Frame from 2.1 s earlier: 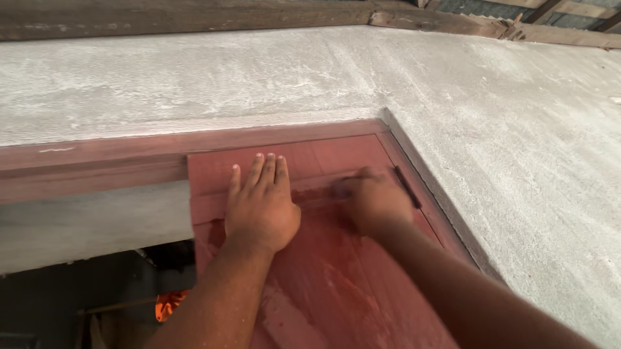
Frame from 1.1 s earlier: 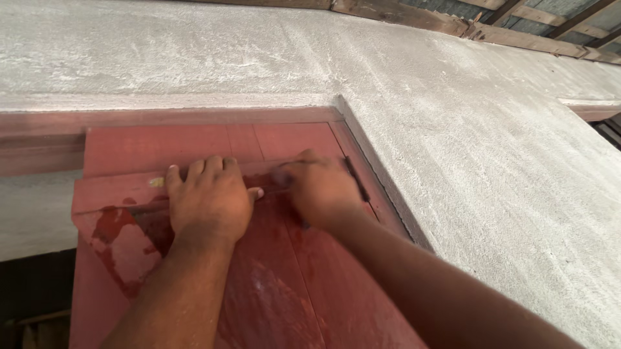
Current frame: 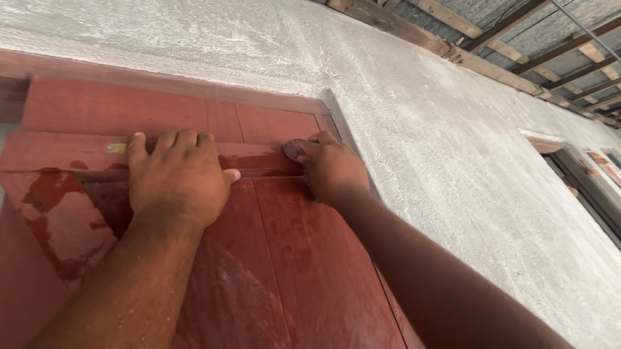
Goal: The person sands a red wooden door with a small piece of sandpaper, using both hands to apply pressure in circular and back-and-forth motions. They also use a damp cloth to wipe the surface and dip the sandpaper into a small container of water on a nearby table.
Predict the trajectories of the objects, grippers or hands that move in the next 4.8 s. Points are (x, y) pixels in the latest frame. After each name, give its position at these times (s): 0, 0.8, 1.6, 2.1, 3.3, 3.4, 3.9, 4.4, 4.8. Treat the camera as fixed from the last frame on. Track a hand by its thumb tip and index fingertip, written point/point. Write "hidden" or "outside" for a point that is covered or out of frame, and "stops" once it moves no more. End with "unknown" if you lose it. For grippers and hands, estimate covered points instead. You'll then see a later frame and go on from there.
small dark damp sanding cloth: (296, 151) (324, 151) (330, 187) (333, 181) (240, 180) (263, 183) (235, 181) (204, 185) (135, 183)
left hand: (236, 170)/(200, 142) (236, 168)/(200, 136) (237, 171)/(204, 136) (238, 170)/(203, 136) (189, 174)/(203, 133) (173, 170)/(172, 124) (104, 170)/(87, 127) (88, 164)/(89, 131) (88, 164)/(87, 131)
right hand: (301, 152)/(299, 150) (323, 148)/(322, 160) (332, 192)/(331, 190) (323, 172)/(340, 186) (243, 185)/(239, 188) (276, 191)/(267, 190) (236, 192)/(238, 195) (207, 196)/(201, 189) (156, 187)/(146, 177)

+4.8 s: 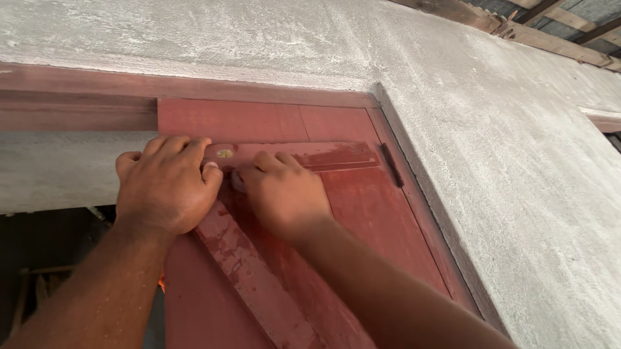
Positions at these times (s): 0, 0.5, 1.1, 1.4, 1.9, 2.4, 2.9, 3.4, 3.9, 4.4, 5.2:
small dark damp sanding cloth: (240, 180) (270, 158) (251, 146) (298, 147) (302, 146) (233, 184) (214, 167) (205, 177) (196, 177) (180, 183) (165, 186)
left hand: (206, 166)/(199, 139) (204, 170)/(200, 143) (206, 169)/(199, 143) (208, 169)/(200, 141) (205, 174)/(198, 140) (175, 180)/(152, 147) (178, 182)/(149, 152) (172, 185)/(151, 157) (164, 189)/(153, 156) (158, 204)/(130, 162) (164, 207)/(153, 167)
right hand: (255, 183)/(246, 175) (285, 163)/(279, 148) (254, 148)/(251, 149) (292, 145)/(293, 143) (300, 144)/(300, 143) (235, 182)/(231, 173) (226, 175)/(217, 166) (211, 184)/(196, 168) (205, 184)/(193, 173) (189, 186)/(179, 182) (173, 188)/(156, 180)

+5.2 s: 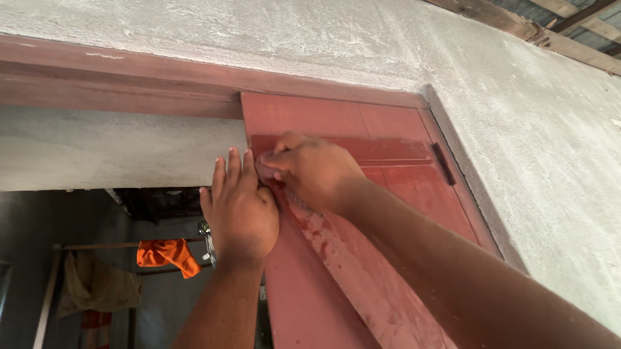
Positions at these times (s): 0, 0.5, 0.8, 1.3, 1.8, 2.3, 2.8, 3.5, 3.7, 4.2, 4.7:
small dark damp sanding cloth: (270, 170) (291, 168) (324, 222) (330, 253) (345, 270) (347, 255) (364, 280) (381, 320) (373, 293) (402, 338) outside
left hand: (255, 189)/(246, 152) (273, 210)/(270, 179) (282, 242)/(281, 209) (288, 256)/(289, 221) (294, 252)/(297, 221) (316, 255)/(323, 227) (336, 264)/(340, 237) (346, 276)/(354, 245) (357, 286)/(363, 254) (353, 288)/(365, 254) (355, 321)/(359, 265)
right hand: (279, 171)/(262, 164) (297, 172)/(281, 161) (335, 234)/(315, 226) (354, 262)/(327, 259) (361, 284)/(336, 275) (384, 275)/(345, 258) (387, 304)/(359, 275) (395, 340)/(375, 324) (389, 320)/(369, 285) outside/(393, 329) outside

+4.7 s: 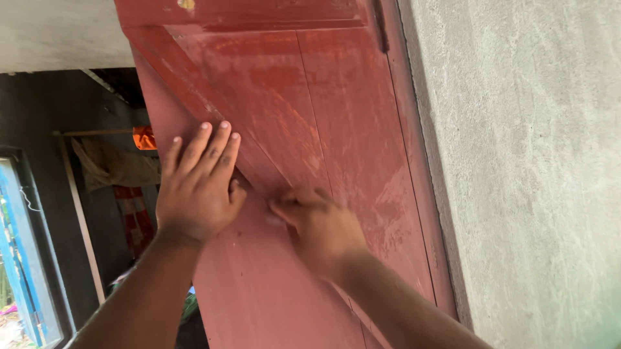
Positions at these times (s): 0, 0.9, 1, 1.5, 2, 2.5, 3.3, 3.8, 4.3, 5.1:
small dark damp sanding cloth: (278, 210) (308, 244) (320, 258) (332, 273) (349, 294) (368, 314) (388, 335) outside outside outside
left hand: (232, 179)/(234, 133) (258, 217)/(273, 180) (267, 222)/(275, 184) (287, 262)/(296, 222) (312, 293)/(319, 253) (344, 319)/(352, 281) (365, 346)/(367, 302) outside/(427, 348) outside outside
right hand: (294, 223)/(273, 206) (321, 260)/(298, 243) (331, 273)/(312, 260) (352, 295)/(326, 272) (369, 324)/(345, 295) (378, 347)/(370, 315) outside/(383, 321) outside/(444, 344) outside outside

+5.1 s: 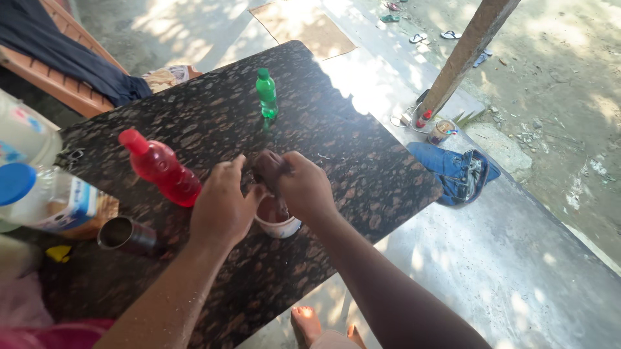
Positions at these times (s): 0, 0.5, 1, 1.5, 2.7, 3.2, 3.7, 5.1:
small dark damp sanding cloth: (271, 171) (356, 187) (356, 199) (358, 198) (383, 177) (374, 172) (370, 173) (376, 170)
left hand: (262, 184)/(240, 156) (347, 193)/(345, 168) (352, 198)/(350, 176) (353, 192)/(347, 181) (369, 183)/(371, 175) (368, 178)/(372, 174) (362, 173)/(368, 171) (367, 168)/(371, 163)
right hand: (281, 171)/(283, 165) (362, 192)/(367, 197) (355, 199)/(356, 201) (364, 204)/(363, 204) (383, 178)/(380, 170) (373, 179)/(373, 162) (363, 185)/(367, 171) (369, 178)/(369, 166)

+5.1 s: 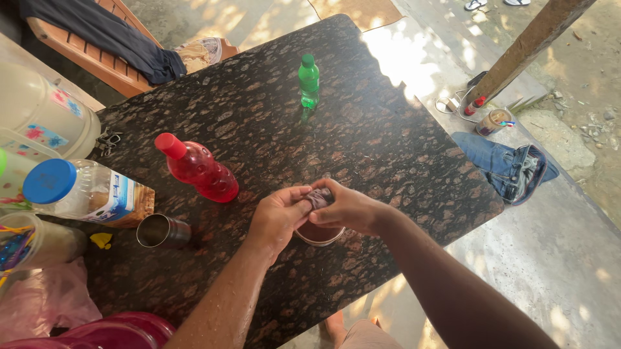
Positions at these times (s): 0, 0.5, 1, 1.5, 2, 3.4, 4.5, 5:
small dark damp sanding cloth: (319, 200) (308, 200) (308, 212) (303, 198) (201, 183) hidden hidden hidden
left hand: (307, 200)/(312, 189) (305, 199)/(296, 182) (307, 206)/(311, 201) (303, 197)/(302, 188) (193, 186)/(182, 185) unknown
right hand: (311, 217)/(311, 192) (302, 227)/(307, 194) (306, 219)/(312, 209) (301, 217)/(303, 187) (222, 188)/(223, 154) unknown

